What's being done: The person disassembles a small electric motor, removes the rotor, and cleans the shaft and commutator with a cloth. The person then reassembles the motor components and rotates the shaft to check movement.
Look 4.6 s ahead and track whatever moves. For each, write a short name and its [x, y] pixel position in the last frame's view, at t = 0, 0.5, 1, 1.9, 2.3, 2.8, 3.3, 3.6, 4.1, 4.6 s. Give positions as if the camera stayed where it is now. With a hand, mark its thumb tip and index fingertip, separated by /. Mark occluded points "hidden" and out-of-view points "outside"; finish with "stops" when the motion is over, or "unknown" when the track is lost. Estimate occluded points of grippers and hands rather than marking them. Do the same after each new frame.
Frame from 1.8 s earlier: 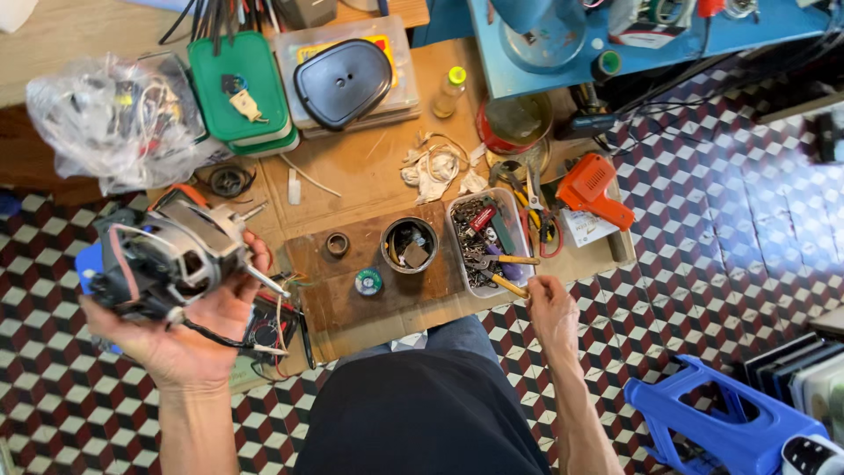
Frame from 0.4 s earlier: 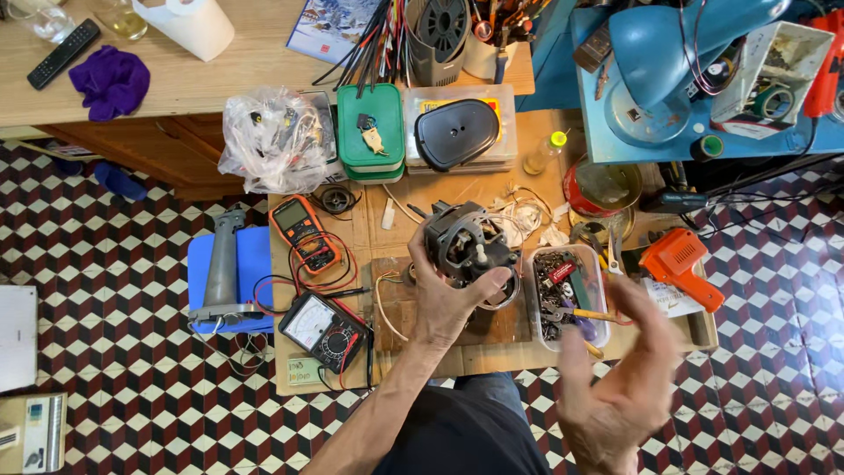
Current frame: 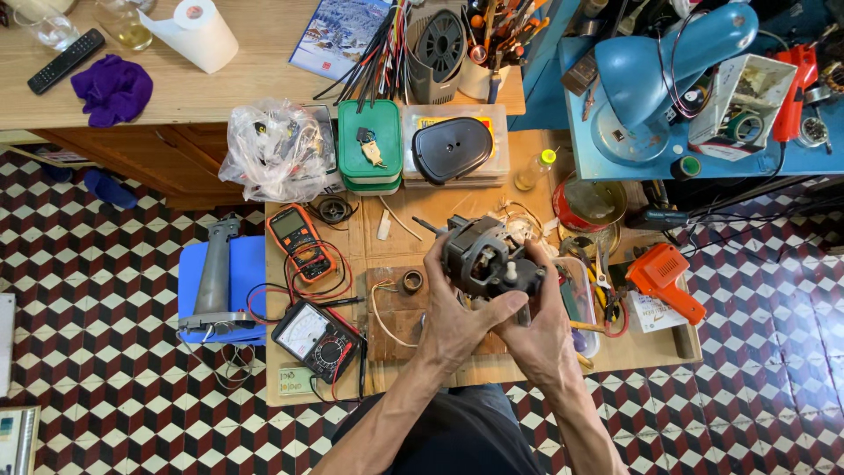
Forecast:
electric fan motor with shaft: [477, 255] [489, 264] [479, 270] [489, 245] [494, 244] [484, 253] [482, 250] [482, 251] [498, 240] [475, 246]
motor end cover with black gearbox: [508, 270] [537, 272] [525, 285] [534, 259] [536, 257] [528, 265] [530, 261] [530, 263] [537, 249] [517, 254]
left hand: [517, 303]/[453, 235] [460, 269]/[437, 237] [450, 236]/[467, 235] [466, 196]/[492, 209] [472, 202]/[493, 214] [464, 210]/[484, 220] [458, 204]/[481, 212] [459, 202]/[485, 215] [490, 236]/[483, 211] [473, 220]/[476, 230]
right hand: [481, 307]/[531, 241] [521, 289]/[538, 246] [494, 315]/[527, 254] [499, 289]/[527, 237] [504, 281]/[527, 237] [494, 296]/[521, 244] [501, 289]/[527, 245] [497, 292]/[527, 244] [523, 265]/[526, 241] [502, 256]/[509, 239]

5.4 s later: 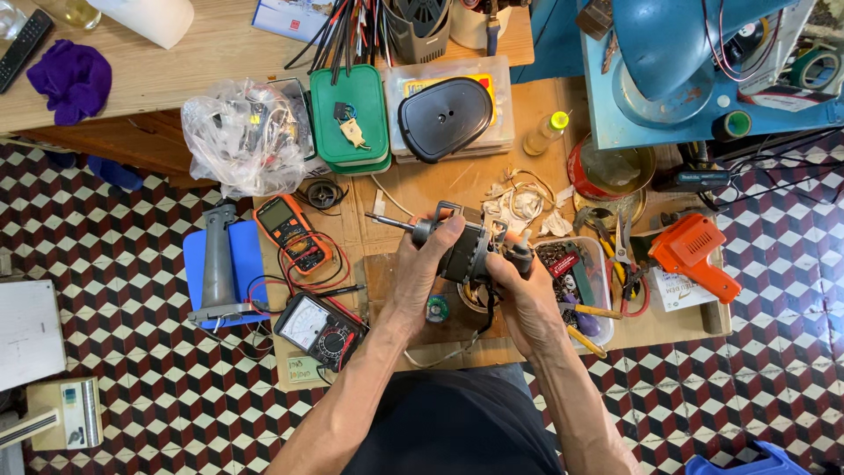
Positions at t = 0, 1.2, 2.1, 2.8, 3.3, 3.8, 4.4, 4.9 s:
electric fan motor with shaft: [458, 248] [457, 248] [460, 244] [437, 193] [414, 203] [430, 210] [437, 222] [424, 233]
motor end cover with black gearbox: [504, 257] [502, 257] [496, 265] [437, 213] [376, 199] [392, 207] [397, 217] [384, 230]
left hand: [454, 227]/[452, 217] [456, 228]/[455, 221] [441, 234]/[414, 206] [436, 202]/[425, 180] [346, 196]/[437, 190] [360, 210]/[463, 204] [360, 213]/[465, 219] [353, 227]/[449, 230]
right hand: [496, 261]/[493, 233] [495, 254]/[485, 241] [456, 277]/[511, 234] [442, 258]/[486, 190] [496, 192]/[478, 208] [515, 200]/[503, 225] [519, 218]/[508, 244] [515, 228]/[503, 259]

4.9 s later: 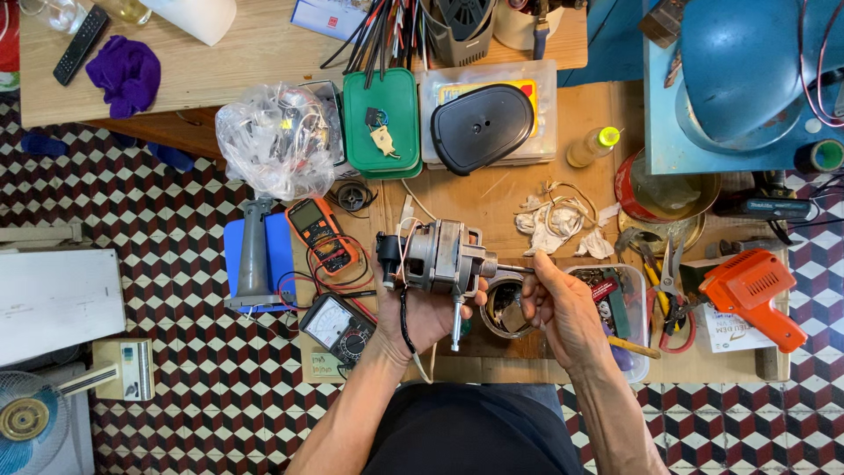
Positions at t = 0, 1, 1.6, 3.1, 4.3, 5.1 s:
electric fan motor with shaft: [444, 257] [425, 252] [434, 259] [464, 302] [465, 314] [456, 307]
motor end cover with black gearbox: [402, 253] [391, 252] [393, 256] [513, 329] [521, 334] [529, 324]
left hand: [371, 249]/[471, 257] [396, 255]/[455, 260] [363, 250]/[460, 259] [512, 370]/[426, 283] [468, 342]/[475, 307] [460, 345]/[465, 309]
right hand: [545, 258]/[530, 291] [521, 256]/[506, 277] [524, 261]/[514, 288] [480, 335]/[545, 274] [491, 351]/[543, 290] [512, 332]/[547, 284]

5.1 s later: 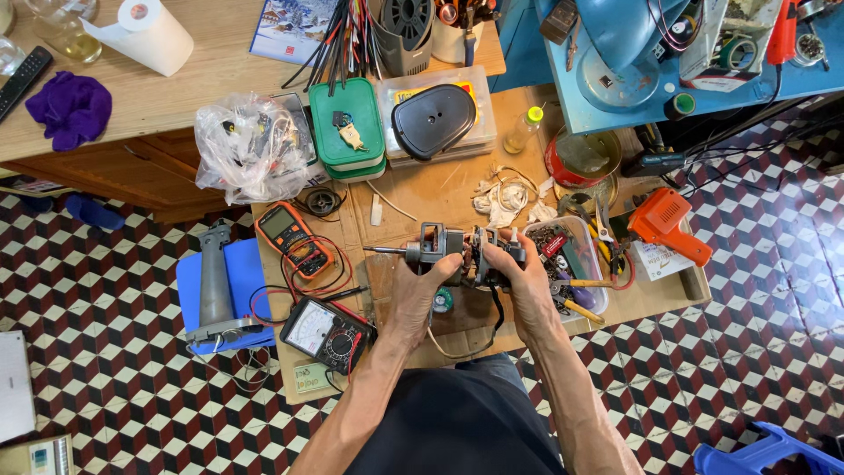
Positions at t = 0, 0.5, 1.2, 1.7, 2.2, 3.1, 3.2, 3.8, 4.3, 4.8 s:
electric fan motor with shaft: [443, 249] [440, 250] [433, 250] [433, 250] [432, 251] [421, 255] [419, 254] [407, 249] [392, 245] [396, 246]
motor end cover with black gearbox: [498, 256] [497, 255] [497, 254] [499, 255] [499, 255] [492, 254] [492, 255] [487, 250] [475, 237] [472, 248]
small blue solder spool: [442, 300] [442, 300] [442, 300] [442, 300] [442, 300] [442, 300] [442, 300] [442, 300] [442, 300] [477, 324]
left hand: [456, 261]/[451, 248] [453, 258]/[449, 248] [445, 259]/[444, 245] [446, 262]/[440, 242] [442, 261]/[442, 249] [440, 270]/[416, 238] [438, 273]/[413, 240] [421, 259]/[421, 245] [400, 248]/[409, 238] [411, 256]/[408, 239]
right hand: [490, 251]/[502, 233] [492, 251]/[502, 233] [486, 255]/[500, 227] [487, 254]/[503, 231] [488, 255]/[502, 233] [491, 245]/[496, 236] [489, 247]/[491, 240] [477, 259]/[494, 236] [490, 296]/[480, 299] [497, 294]/[502, 288]

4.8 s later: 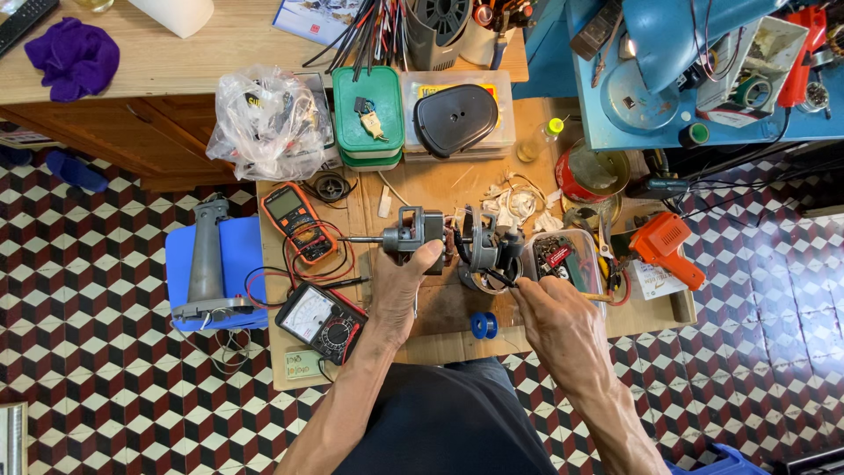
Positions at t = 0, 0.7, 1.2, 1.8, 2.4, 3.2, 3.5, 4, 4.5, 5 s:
electric fan motor with shaft: [421, 239] [434, 240] [434, 242] [419, 235] [367, 159] [263, 32] [378, 159] [460, 215] [467, 209] [467, 208]
motor end cover with black gearbox: [493, 248] [499, 251] [497, 244] [520, 253] [548, 280] [584, 353] [561, 272] [541, 252] stops
left hand: [437, 250]/[432, 233] [448, 252]/[440, 234] [438, 239]/[443, 231] [429, 241]/[432, 224] [338, 160]/[368, 128] [187, 25]/outside [340, 159]/[378, 137] [454, 205]/[472, 212] [466, 206]/[471, 210] [473, 207]/[473, 209]
right hand: [516, 296]/[520, 291] [503, 291]/[511, 289] [508, 285]/[511, 277] [532, 249]/[524, 247] [565, 268]/[549, 281] [583, 342]/[602, 351] [560, 281]/[590, 275] [529, 254]/[526, 251] [497, 221]/[493, 215] [497, 217]/[494, 210]

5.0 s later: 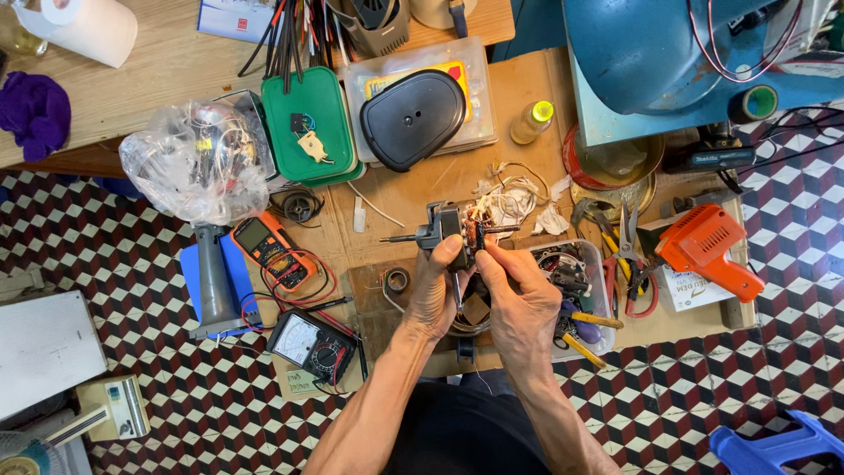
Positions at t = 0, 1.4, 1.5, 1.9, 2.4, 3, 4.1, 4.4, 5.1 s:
electric fan motor with shaft: [451, 235] [441, 243] [439, 243] [424, 246] [415, 250] stops
left hand: [455, 240]/[463, 229] [446, 248]/[453, 240] [442, 248]/[450, 239] [388, 243]/[438, 234] [384, 245]/[429, 239] [394, 252]/[435, 242] [381, 254]/[432, 237] [390, 254]/[427, 240] [398, 253]/[421, 242]
right hand: [483, 261]/[483, 244] [482, 269]/[474, 249] [475, 274]/[468, 251] [401, 306]/[411, 260] [393, 301]/[399, 263] [394, 307]/[396, 263] [391, 318]/[399, 268] [390, 317]/[403, 266] [387, 314]/[406, 263]

